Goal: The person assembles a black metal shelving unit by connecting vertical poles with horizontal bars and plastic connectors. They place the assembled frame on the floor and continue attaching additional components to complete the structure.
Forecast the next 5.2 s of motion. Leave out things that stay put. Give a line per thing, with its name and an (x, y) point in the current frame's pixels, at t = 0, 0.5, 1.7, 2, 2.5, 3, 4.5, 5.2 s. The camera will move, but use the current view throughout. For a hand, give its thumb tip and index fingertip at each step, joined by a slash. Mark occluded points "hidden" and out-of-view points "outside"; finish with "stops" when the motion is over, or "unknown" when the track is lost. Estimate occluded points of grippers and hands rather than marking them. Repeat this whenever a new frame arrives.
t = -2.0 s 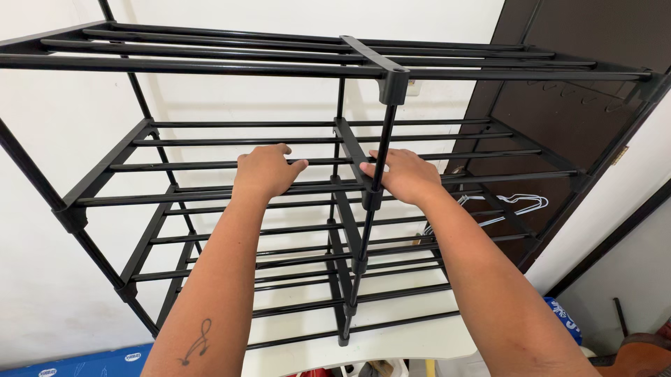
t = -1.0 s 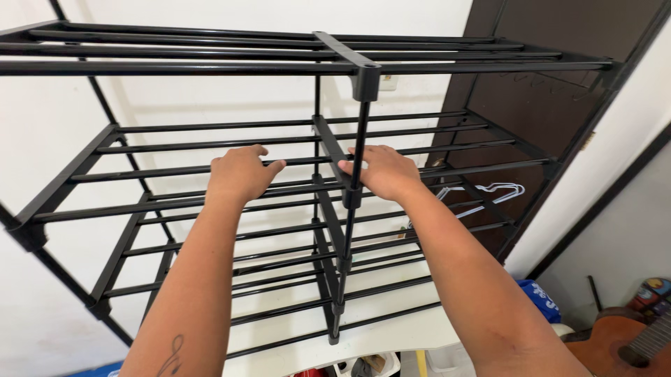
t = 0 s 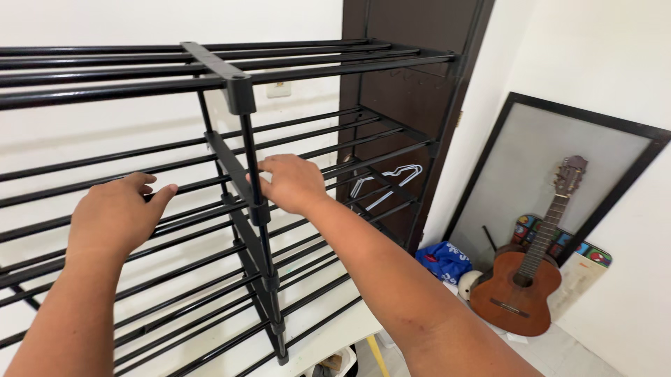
short black metal pole: (474, 25) (474, 25) (490, 29) (489, 32) (502, 23) (492, 21) outside (472, 24)
left hand: (173, 187)/(150, 183) (226, 188)/(224, 172) outside outside outside outside (439, 102)/(449, 72) (463, 60)/(437, 63)
right hand: (248, 178)/(258, 170) (286, 184)/(294, 165) outside outside outside outside/(479, 2) outside outside/(462, 24)

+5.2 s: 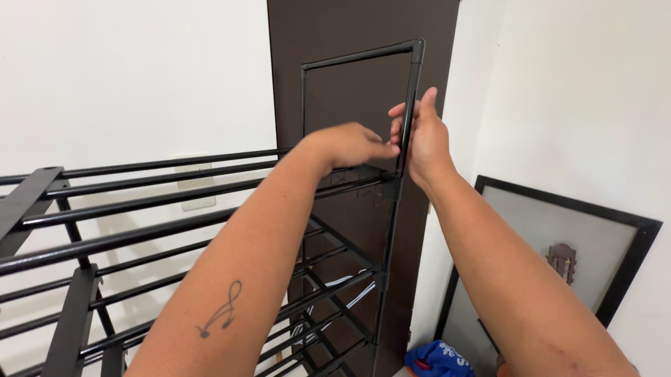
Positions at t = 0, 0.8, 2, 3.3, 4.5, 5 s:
short black metal pole: (304, 107) (304, 107) (307, 85) stops
short black metal pole: (409, 113) (389, 87) (389, 87) (389, 87) (430, 92) (429, 81)
long black metal bar: (359, 55) (364, 39) (352, 22) (348, 24) (379, 33) (379, 42)
black plastic elbow connector: (305, 68) (305, 68) (310, 45) stops
black plastic elbow connector: (417, 47) (406, 11) (406, 11) (406, 11) (436, 27) (434, 37)
left hand: (395, 154)/(377, 149) (341, 117)/(321, 115) (330, 155)/(310, 141) (320, 160)/(315, 138) (323, 162)/(304, 147) (320, 164)/(307, 155)
right hand: (438, 91)/(394, 115) (325, 115)/(320, 113) (295, 81)/(305, 102) (291, 77)/(297, 97) (305, 75)/(298, 91) (307, 66)/(301, 90)

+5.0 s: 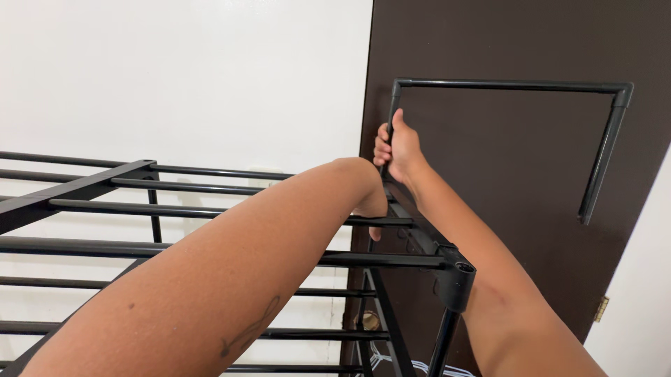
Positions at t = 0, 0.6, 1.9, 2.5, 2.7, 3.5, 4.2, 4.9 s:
short black metal pole: (390, 131) (377, 141) (327, 131) (295, 190) (271, 193) outside outside outside
short black metal pole: (602, 162) (510, 140) (567, 161) hidden hidden hidden hidden hidden
long black metal bar: (511, 86) (447, 89) hidden hidden hidden hidden hidden outside
black plastic elbow connector: (398, 84) (385, 86) hidden hidden hidden hidden hidden outside
black plastic elbow connector: (624, 91) (512, 96) hidden hidden hidden hidden hidden hidden
left hand: (371, 241)/(368, 219) (368, 251)/(361, 203) (299, 149)/(297, 152) (266, 133)/(272, 155) (240, 138)/(233, 164) outside outside outside
right hand: (402, 107)/(386, 136) (370, 101)/(380, 130) (320, 123)/(320, 155) (277, 140)/(283, 172) (250, 147)/(253, 173) outside unknown

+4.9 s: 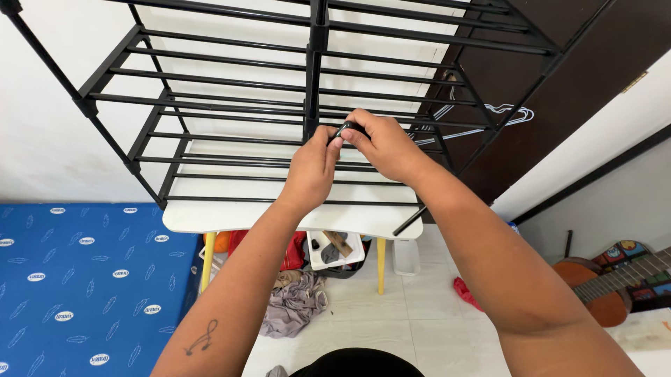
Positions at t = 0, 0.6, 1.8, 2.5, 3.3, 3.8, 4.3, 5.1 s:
short black metal pole: (324, 149) (301, 152) (297, 146) (266, 159) (290, 210) (270, 208) (271, 189) (262, 169)
short black metal pole: (412, 220) (397, 209) (408, 264) (483, 233) (398, 235) (282, 239) (280, 213) (271, 207)
long black metal bar: (398, 153) (392, 150) (394, 190) (432, 187) (366, 205) (330, 209) (334, 197) (337, 201)
black plastic elbow connector: (344, 129) (343, 123) (315, 143) (281, 137) hidden hidden hidden (239, 172)
black plastic elbow connector: hidden hidden (449, 217) (501, 211) (413, 226) (311, 250) (305, 227) (292, 232)
left hand: (339, 139)/(338, 138) (331, 152)/(320, 168) (339, 146)/(327, 158) (308, 132)/(300, 148) (289, 201)/(290, 195) (264, 209)/(261, 207) (266, 200)/(266, 202) (256, 205)/(252, 210)
right hand: (342, 133)/(351, 134) (347, 127)/(350, 126) (332, 166)/(335, 162) (348, 166)/(381, 176) (311, 187)/(322, 184) (336, 165)/(333, 166) (349, 166)/(343, 167) (367, 169)/(359, 170)

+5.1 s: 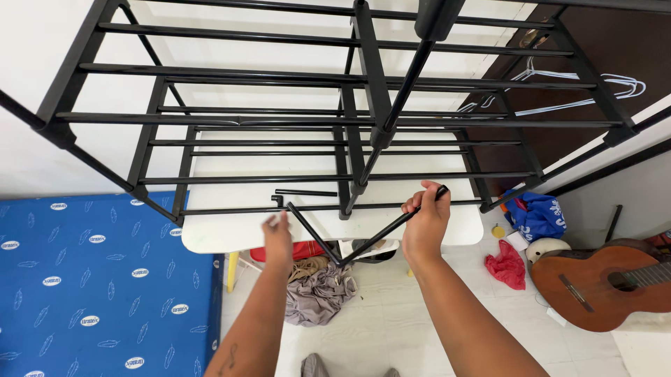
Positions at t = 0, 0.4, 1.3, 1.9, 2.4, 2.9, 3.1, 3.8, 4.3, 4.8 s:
short black metal pole: (312, 232) (305, 221) (299, 196) (314, 204) (316, 203) (314, 206) (309, 212) (313, 211) (250, 217) (260, 211)
long black metal bar: (394, 225) (378, 232) (386, 231) (391, 246) (397, 253) (358, 253) (394, 261) (351, 247) (393, 224) (315, 231)
black plastic elbow connector: (341, 264) (332, 263) (322, 247) hidden hidden hidden hidden hidden hidden hidden
left hand: (284, 212)/(278, 215) (311, 222)/(318, 226) (290, 188)/(299, 200) (331, 214)/(326, 225) (326, 216)/(326, 230) (329, 224)/(320, 236) (330, 220)/(325, 235) (334, 226)/(324, 237) (270, 226)/(264, 241) (264, 223)/(261, 229)
right hand: (434, 187)/(422, 187) (405, 212)/(447, 202) (320, 261)/(332, 254) (334, 236)/(335, 232) (330, 235)/(331, 228) (328, 239)/(331, 241) (329, 243)/(330, 243) (330, 241)/(334, 256) (345, 243)/(332, 235) (294, 239)/(275, 224)

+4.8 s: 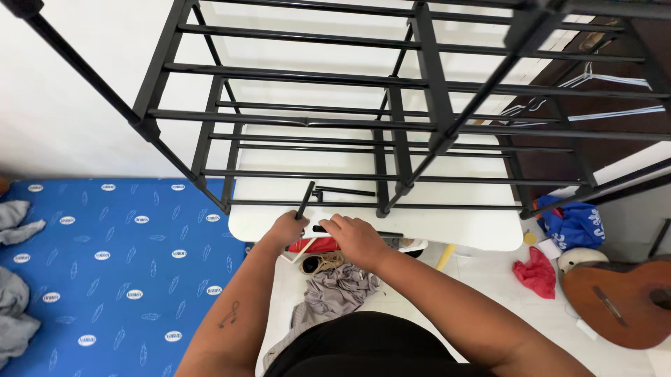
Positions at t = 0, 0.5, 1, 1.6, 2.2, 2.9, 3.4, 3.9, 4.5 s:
short black metal pole: (302, 207) (296, 218) (307, 218) (332, 214) (335, 215) (356, 217) (377, 204) (364, 194) (364, 194)
long black metal bar: (362, 232) (342, 216) (346, 223) (366, 197) (377, 182) stops
left hand: (308, 220)/(304, 225) (298, 229)/(301, 228) (316, 228)/(314, 227) (352, 222)/(337, 220) (352, 227)/(339, 222) (361, 232)/(359, 217) (347, 221)/(337, 210) (351, 218)/(345, 209) (355, 228)/(352, 212)
right hand: (343, 239)/(325, 223) (322, 240)/(305, 232) (339, 275)/(333, 259) (368, 252)/(358, 244) (382, 236)/(372, 226) (357, 244)/(358, 240) (370, 229)/(387, 217) (374, 235)/(382, 219) (363, 241)/(366, 219)

